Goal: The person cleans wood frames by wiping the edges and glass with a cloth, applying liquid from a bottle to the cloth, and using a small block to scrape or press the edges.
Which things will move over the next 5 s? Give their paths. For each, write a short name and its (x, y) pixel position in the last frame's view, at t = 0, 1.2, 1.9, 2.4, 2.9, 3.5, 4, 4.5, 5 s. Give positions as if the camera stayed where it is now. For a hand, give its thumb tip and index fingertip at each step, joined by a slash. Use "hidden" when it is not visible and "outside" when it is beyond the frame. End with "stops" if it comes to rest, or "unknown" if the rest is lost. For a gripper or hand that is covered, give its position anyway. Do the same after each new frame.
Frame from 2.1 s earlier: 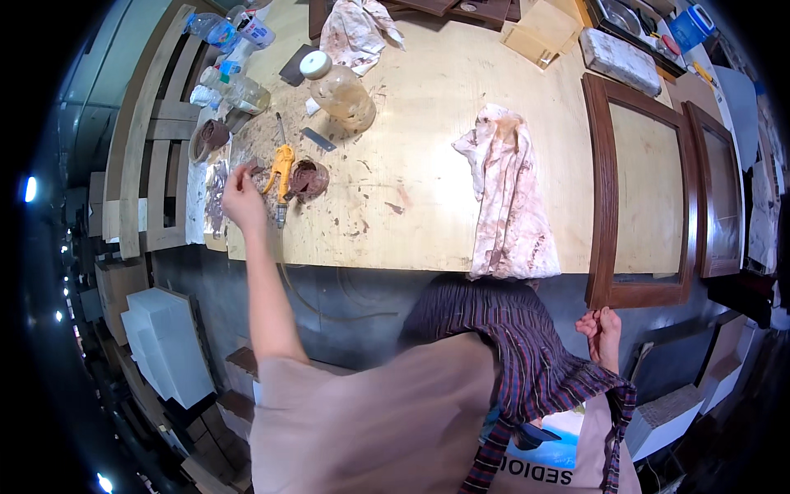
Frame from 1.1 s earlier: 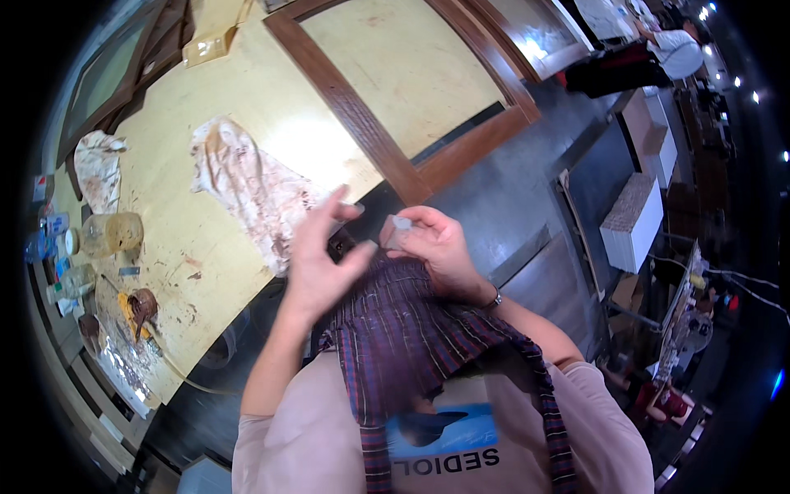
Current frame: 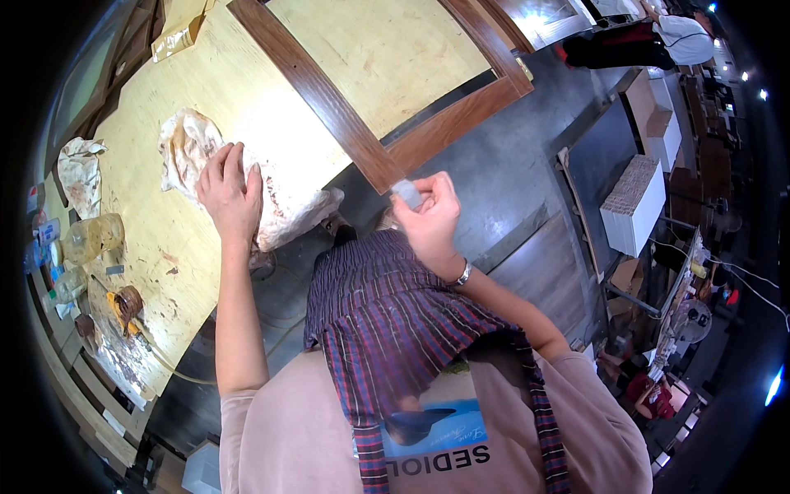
stained white cloth: (241, 188) (221, 184) (221, 184) (221, 184) (221, 184) (221, 184) (214, 184) (254, 261) (420, 165)
small gray scraper block: (406, 193) (348, 217) (326, 201) (347, 177) (359, 182) (151, 282) (119, 333) hidden hidden
left hand: (253, 169)/(240, 147) (301, 227)/(283, 187) (324, 216)/(320, 198) (349, 187)/(338, 165) (362, 193)/(352, 177) (152, 296)/(141, 288) (120, 337)/(116, 335) (163, 206)/(167, 196) (331, 84)/(336, 67)
right hand: (394, 198)/(412, 193) (354, 217)/(350, 203) (369, 231)/(359, 232) (441, 258)/(435, 259) (444, 244)/(437, 245) (380, 229)/(376, 231) (265, 215)/(263, 195) (291, 254)/(288, 244) (370, 166)/(377, 168)

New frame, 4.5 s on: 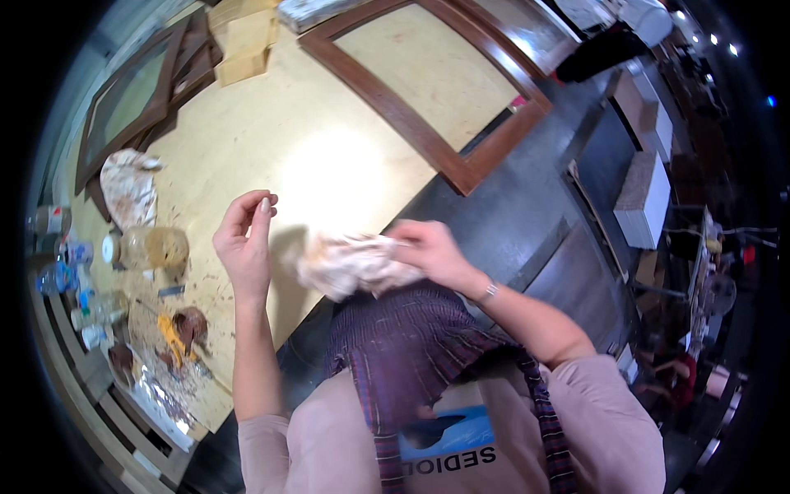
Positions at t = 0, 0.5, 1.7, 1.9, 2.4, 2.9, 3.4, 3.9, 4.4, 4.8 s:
stained white cloth: (355, 263) (493, 173) (455, 215) (449, 211) (444, 216) (302, 174) (314, 161) (279, 164) (267, 170) (234, 207)
wood frame with glass pane: (426, 80) (426, 80) (426, 80) (426, 80) (426, 80) (436, 83) (445, 77) (436, 81) (437, 67) (441, 64)
left hand: (269, 201)/(272, 194) (412, 112)/(415, 97) (407, 115)/(410, 101) (409, 116)/(412, 101) (447, 222)/(447, 179) (308, 123)/(308, 106) (333, 117)/(322, 108) (359, 93)/(350, 99) (328, 145)/(319, 128) (172, 133)/(176, 136)
right hand: (395, 253)/(389, 246) (453, 177)/(460, 178) (471, 202)/(479, 204) (470, 194)/(476, 198) (450, 206)/(456, 207) (516, 143)/(496, 140) (528, 136)/(511, 138) (522, 143)/(505, 143) (527, 142)/(514, 147) (547, 143)/(547, 141)

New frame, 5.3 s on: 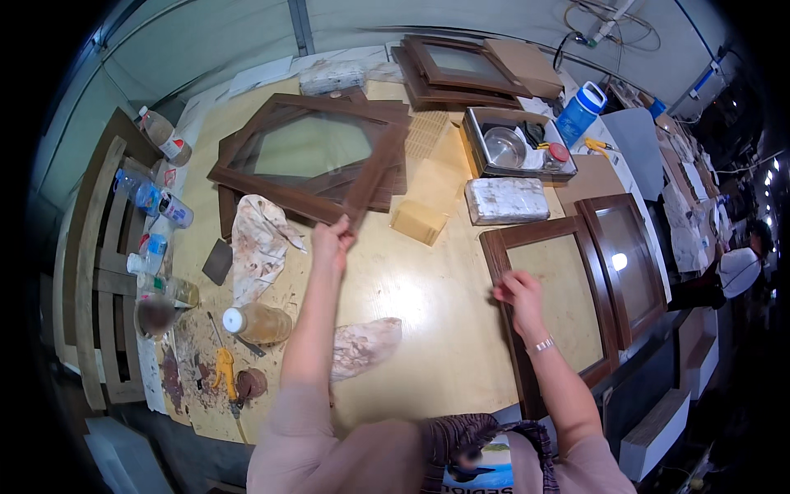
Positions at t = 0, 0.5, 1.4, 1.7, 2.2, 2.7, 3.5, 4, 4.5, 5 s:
stained white cloth: (364, 346) (364, 346) (364, 346) (315, 364) (352, 299) (335, 299) (568, 455) (533, 423) (555, 388) (574, 402)
wood frame with glass pane: (309, 151) (365, 196) (548, 307) (553, 315) (553, 330) (554, 332) (565, 343) (587, 341) (580, 343) (576, 342)
left hand: (344, 219)/(341, 210) (373, 262)/(367, 252) (476, 405)/(487, 396) (365, 338)/(364, 318) (374, 299)/(365, 286) (386, 302)/(383, 282) (571, 432)/(573, 440) (509, 417)/(527, 421) (534, 414)/(561, 413) (556, 425)/(582, 426)
right hand: (508, 277)/(504, 281) (472, 186)/(456, 196) (675, 345)/(657, 351) (672, 373)/(655, 374) (662, 398)/(646, 400) (660, 399)/(644, 400) (662, 385)/(642, 384) (675, 374)/(644, 365) (672, 348)/(647, 345) (661, 333)/(641, 333)

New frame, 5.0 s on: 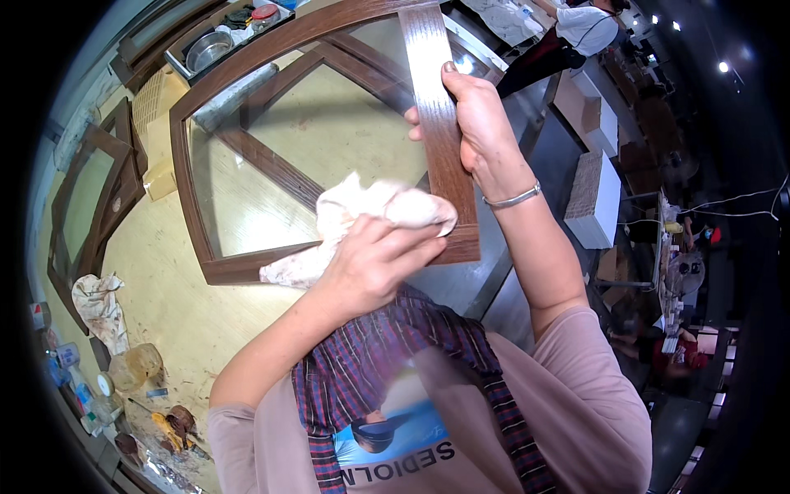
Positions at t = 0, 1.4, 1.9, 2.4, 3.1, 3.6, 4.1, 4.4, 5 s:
stained white cloth: (360, 215) (348, 203) (352, 210) (347, 215) (221, 355) (213, 371) stops
wood frame with glass pane: (321, 148) (327, 153) (325, 151) (320, 157) (312, 164) (297, 181) (284, 207) (290, 227) (301, 263)
left hand: (389, 254)/(421, 234) (430, 232)/(416, 226) (434, 238)/(428, 222) (414, 240)/(413, 230) (215, 325)/(216, 322) (279, 284)/(285, 285) (312, 291)/(305, 296) (372, 302)/(362, 289) (375, 349)/(365, 347)
right hand: (447, 65)/(421, 84) (446, 70)/(424, 82) (451, 72)/(426, 84) (438, 81)/(414, 92) (431, 77)/(414, 91) (413, 101)/(415, 103) (368, 135)/(373, 137) (369, 155)/(372, 160) (396, 216)/(395, 209)

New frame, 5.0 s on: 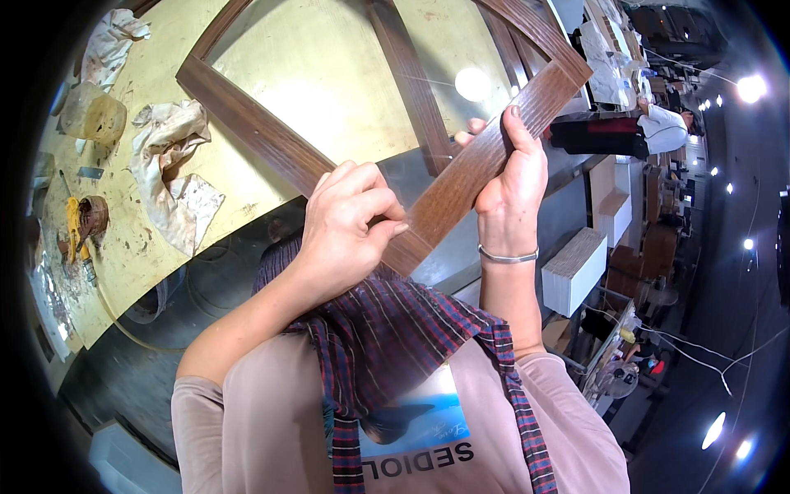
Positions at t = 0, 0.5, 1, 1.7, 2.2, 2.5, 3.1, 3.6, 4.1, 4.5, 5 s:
stained white cloth: (170, 170) (170, 170) (170, 170) (170, 170) (170, 170) (179, 176) (157, 166) (137, 198) (140, 214) (128, 149) (133, 98)
wood frame with glass pane: (377, 93) (368, 108) (355, 109) (347, 122) (335, 126) (322, 118) (311, 113) (287, 109) (275, 113) (269, 115) (274, 110)
left hand: (396, 227)/(391, 215) (331, 226)/(319, 231) (234, 215)/(239, 207) (250, 156)/(257, 175) (248, 175)/(246, 191) (184, 144)/(176, 123) (155, 147)/(158, 126) (128, 181)/(127, 159) (120, 200)/(118, 176) (126, 59)/(126, 30) (299, 221)/(305, 200)
right hand: (512, 108)/(507, 106) (495, 133)/(491, 136) (484, 144)/(484, 145) (543, 186)/(501, 162) (466, 159)/(459, 167) (466, 143)/(460, 157) (447, 136)/(442, 151) (405, 131)/(404, 143) (372, 133)/(402, 145) (368, 126)/(405, 136) (364, 131)/(401, 139)

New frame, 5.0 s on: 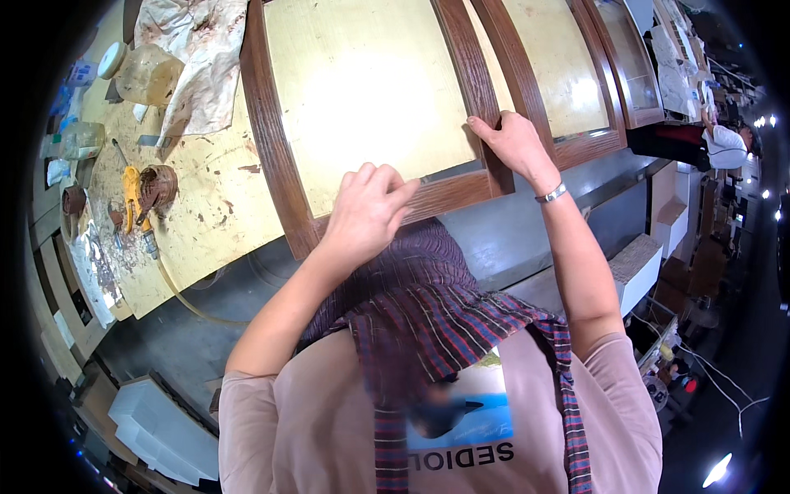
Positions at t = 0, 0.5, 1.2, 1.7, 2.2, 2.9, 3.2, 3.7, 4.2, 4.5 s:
white-capped bottle of yellowish liquid: (146, 74) (146, 74) (145, 82) (298, 103) (313, 112) (128, 80) stops
flat gray metal blade: (149, 141) (149, 141) (149, 141) (149, 141) (149, 141) (149, 141) (149, 141) (162, 110) (248, 204) (240, 226)
left hand: (402, 207)/(411, 186) (351, 196)/(355, 190) (135, 61)/(114, 65) (329, 113)/(353, 99) (361, 138)/(367, 127) (123, 56)/(117, 62) (132, 126)/(126, 125) (164, 123)/(162, 119) (248, 215)/(247, 198) (264, 249)/(258, 226)
right hand: (469, 122)/(501, 134) (482, 106)/(504, 123) (477, 106)/(502, 115) (473, 109)/(496, 106) (471, 105)/(495, 104) (477, 107)/(499, 106) (481, 108)/(502, 109) (477, 105)/(500, 106) stops

